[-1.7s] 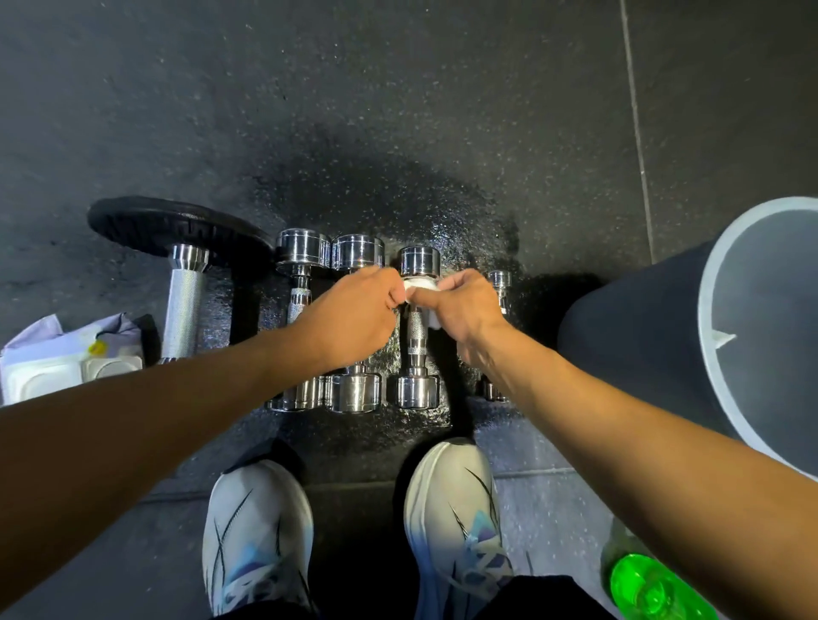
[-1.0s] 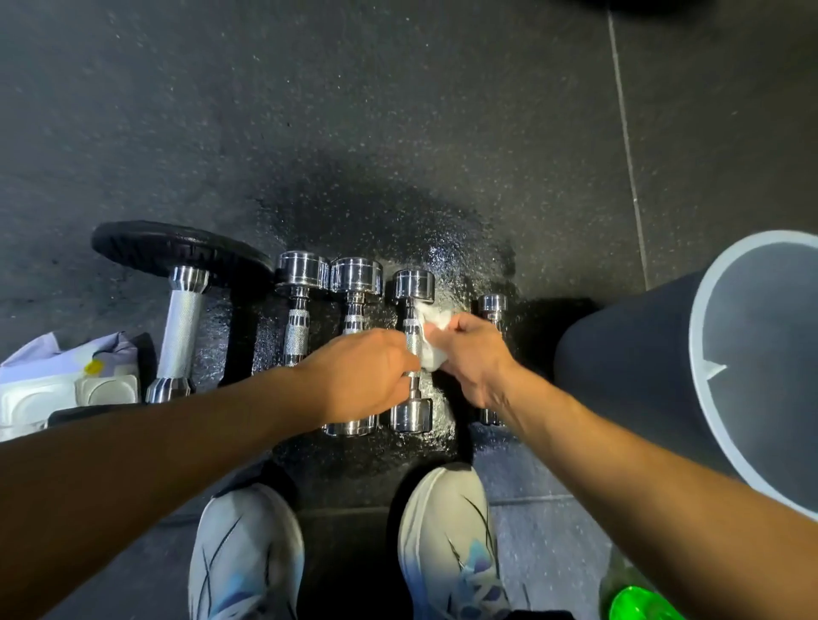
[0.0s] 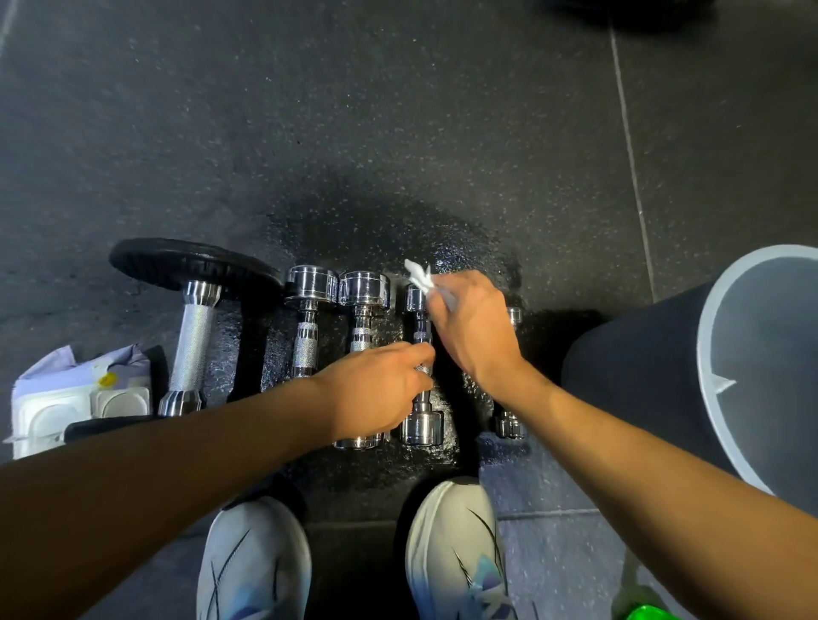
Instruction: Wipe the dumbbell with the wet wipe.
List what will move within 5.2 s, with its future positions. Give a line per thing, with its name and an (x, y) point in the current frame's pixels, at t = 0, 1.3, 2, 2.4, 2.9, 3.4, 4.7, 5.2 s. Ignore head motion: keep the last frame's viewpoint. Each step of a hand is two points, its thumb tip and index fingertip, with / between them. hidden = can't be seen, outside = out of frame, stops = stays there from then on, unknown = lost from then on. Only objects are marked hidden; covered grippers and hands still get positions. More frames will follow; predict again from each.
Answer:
white wet wipe: (424, 279) (417, 329) (437, 402) (525, 379) (469, 358) (474, 302) (471, 418) (481, 335)
smallest chrome dumbbell: (509, 372) (509, 372) (509, 372) (512, 373) (480, 372) (475, 369) (489, 369) (499, 373)
left hand: (413, 390)/(434, 386) (392, 388)/(415, 379) (383, 364)/(407, 373) (444, 376)/(425, 377) (453, 419)/(472, 396) (448, 421)/(465, 397) (456, 396)/(506, 375) (446, 363)/(476, 342)
right hand: (442, 293)/(438, 307) (452, 351)/(431, 330) (459, 401)/(440, 399) (541, 401)/(525, 379) (489, 389)/(472, 366) (500, 316)/(488, 302) (494, 424)/(474, 418) (498, 350)/(487, 337)

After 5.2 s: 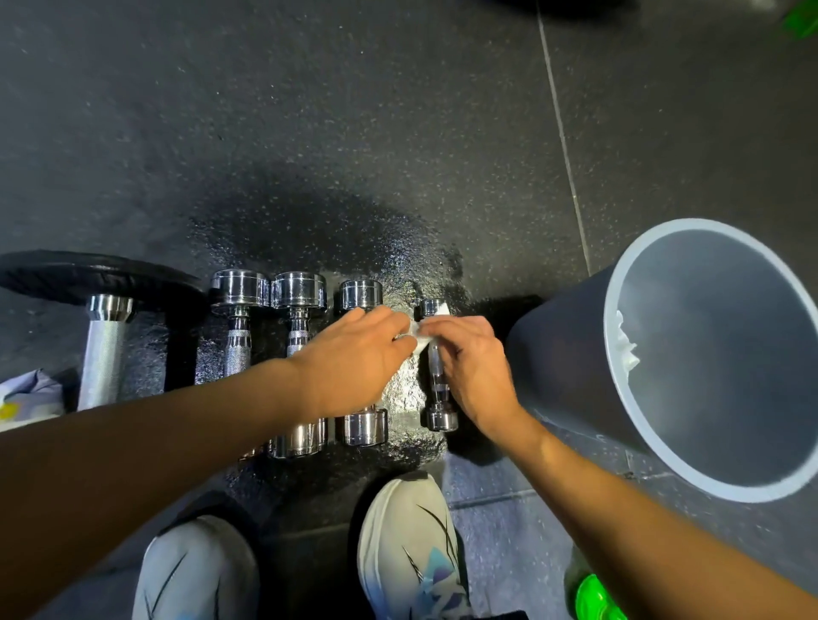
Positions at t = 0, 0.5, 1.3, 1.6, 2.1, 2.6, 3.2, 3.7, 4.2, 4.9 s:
white wet wipe: (423, 329) (426, 384) (404, 382) (406, 342) (415, 297) (416, 303) (427, 296) (394, 302) (432, 315) (427, 419)
smallest chrome dumbbell: (437, 366) (447, 363) (413, 365) (408, 366) (400, 366) (407, 365) (427, 364) (435, 372) (416, 365) (404, 366)
left hand: (386, 360)/(416, 336) (383, 372)/(411, 354) (374, 377)/(417, 355) (368, 358)/(416, 323) (375, 387)/(419, 371) (374, 384)/(428, 368) (409, 387)/(449, 370) (407, 387)/(425, 385) (379, 383)/(435, 371) (352, 368)/(417, 363)
right hand: (441, 341)/(428, 329) (457, 390)/(437, 378) (424, 383)/(410, 380) (421, 346)/(404, 343) (432, 306)/(427, 306) (431, 306)/(416, 300) (448, 300)/(435, 291) (421, 316)/(404, 316) (443, 332)/(435, 326) (432, 434)/(421, 418)

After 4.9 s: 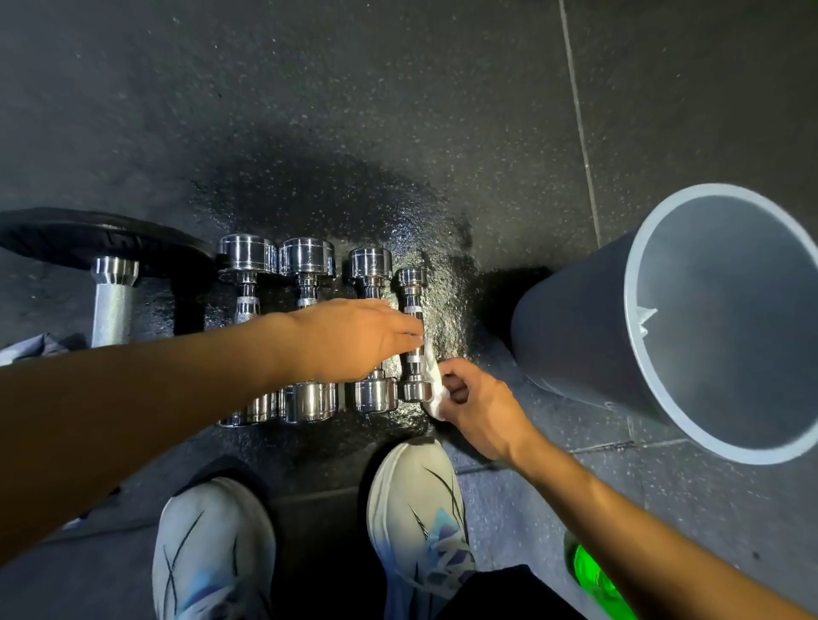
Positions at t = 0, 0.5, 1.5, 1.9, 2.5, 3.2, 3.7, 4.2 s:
white wet wipe: (436, 387) (443, 384) (448, 391) (419, 379) (425, 367) (414, 337) (403, 336) (397, 342)
left hand: (363, 335)/(427, 332) (389, 343)/(448, 336) (383, 334)/(462, 308) (369, 333)/(443, 292) (386, 304)/(417, 285) (353, 309)/(327, 324) (344, 327)/(307, 348) (347, 330)/(306, 349)
right hand: (440, 402)/(430, 386) (445, 402)/(445, 379) (464, 396)/(457, 394) (423, 370)/(435, 379) (419, 364)/(437, 364) (417, 329)/(436, 337) (408, 323)/(424, 333) (391, 339)/(415, 346)

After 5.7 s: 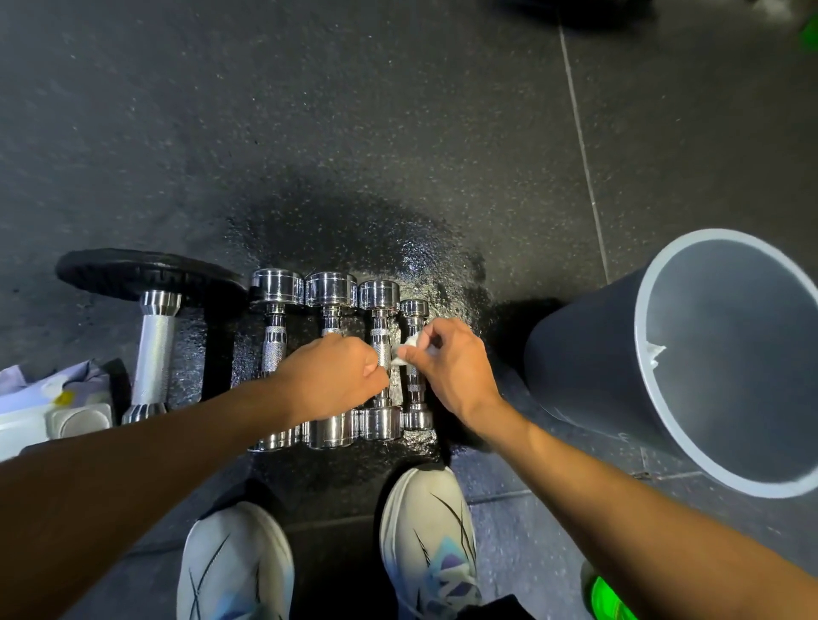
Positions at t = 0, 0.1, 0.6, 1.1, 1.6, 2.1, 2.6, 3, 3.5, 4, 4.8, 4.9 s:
white wet wipe: (409, 348) (407, 345) (406, 344) (407, 348) (406, 337) (405, 332) (405, 371) (412, 344) (408, 358) (406, 378) (357, 343) (356, 338)
left hand: (382, 368)/(350, 383) (385, 367)/(353, 382) (386, 371)/(354, 386) (385, 370)/(353, 385) (380, 363)/(351, 381) (377, 360)/(354, 377) (379, 361)/(352, 377) (378, 363)/(351, 380) (380, 363)/(351, 379) (373, 363)/(346, 379) (336, 320)/(327, 333) (326, 332)/(322, 338)
right hand: (399, 348)/(422, 355) (400, 343)/(422, 350) (398, 343)/(421, 351) (399, 348)/(422, 354) (399, 341)/(420, 347) (404, 332)/(421, 335) (402, 370)/(420, 372) (400, 338)/(414, 337) (401, 358)/(414, 358) (401, 386)/(419, 387) (356, 380)/(346, 375) (367, 369)/(350, 360)

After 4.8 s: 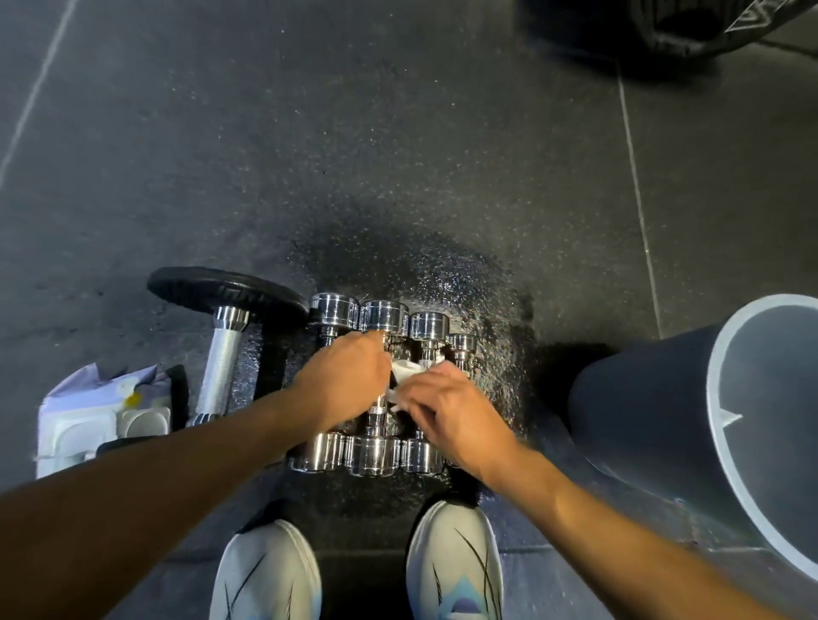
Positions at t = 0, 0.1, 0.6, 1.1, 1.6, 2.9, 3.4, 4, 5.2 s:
white wet wipe: (405, 373) (405, 368) (414, 358) (428, 353) (432, 359) (431, 408) (427, 363) (518, 375) (458, 396)
smallest chrome dumbbell: (460, 394) (460, 394) (460, 394) (460, 394) (460, 394) (460, 394) (460, 394) (524, 406) (461, 402)
left hand: (388, 348)/(379, 361) (377, 359)/(372, 365) (390, 374)/(390, 381) (424, 385)/(430, 340) (427, 398)/(436, 354) (407, 416)/(413, 422) (402, 383)/(425, 341) (440, 387)/(461, 388) (409, 393)/(418, 398)
right hand: (402, 410)/(392, 403) (413, 400)/(397, 389) (422, 373)/(414, 358) (430, 381)/(423, 372) (433, 377)/(427, 367) (435, 429)/(423, 417) (436, 365)/(426, 350) (529, 392)/(524, 379) (467, 410)/(465, 399)

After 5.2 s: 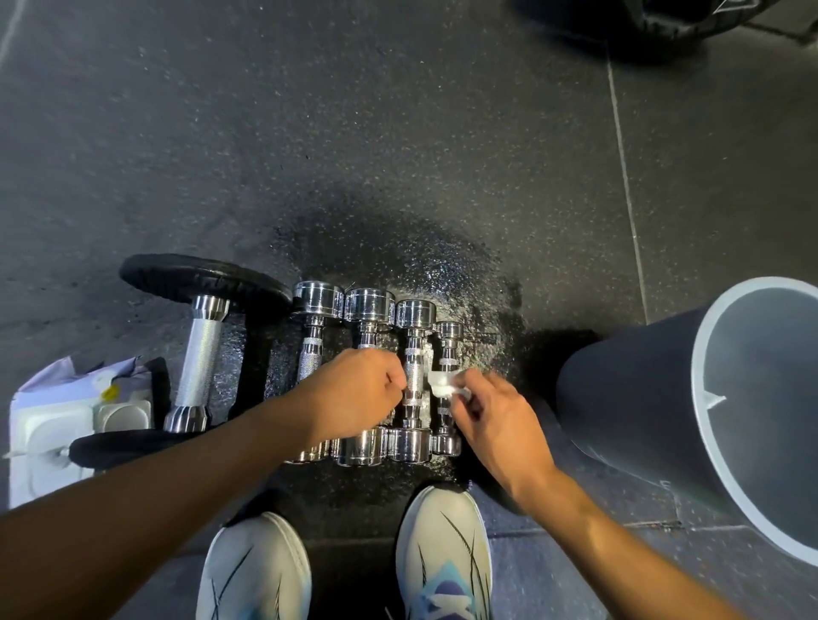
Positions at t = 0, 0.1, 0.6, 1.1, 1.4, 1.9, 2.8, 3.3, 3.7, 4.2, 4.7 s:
white wet wipe: (446, 384) (441, 375) (441, 411) (457, 400) (436, 355) (358, 369) (362, 386) (365, 388) (362, 353) (369, 361) (368, 372)
smallest chrome dumbbell: (447, 389) (446, 389) (439, 395) (428, 388) stops
left hand: (396, 382)/(406, 387) (386, 374)/(393, 378) (352, 380)/(361, 391) (326, 355)/(340, 368) (321, 356)/(334, 368) (328, 362)/(334, 374) (339, 374)/(343, 384) (329, 381)/(344, 386) (337, 371)/(353, 354) (348, 374)/(350, 370) (344, 358)/(348, 367)
right hand: (456, 398)/(454, 386) (454, 386)/(449, 374) (458, 425)/(444, 407) (465, 407)/(462, 400) (452, 367)/(444, 354) (374, 389)/(355, 373) (373, 411)/(358, 392) (377, 392)/(358, 383) (385, 357)/(369, 345) (397, 379)/(374, 365) (395, 379)/(390, 359)

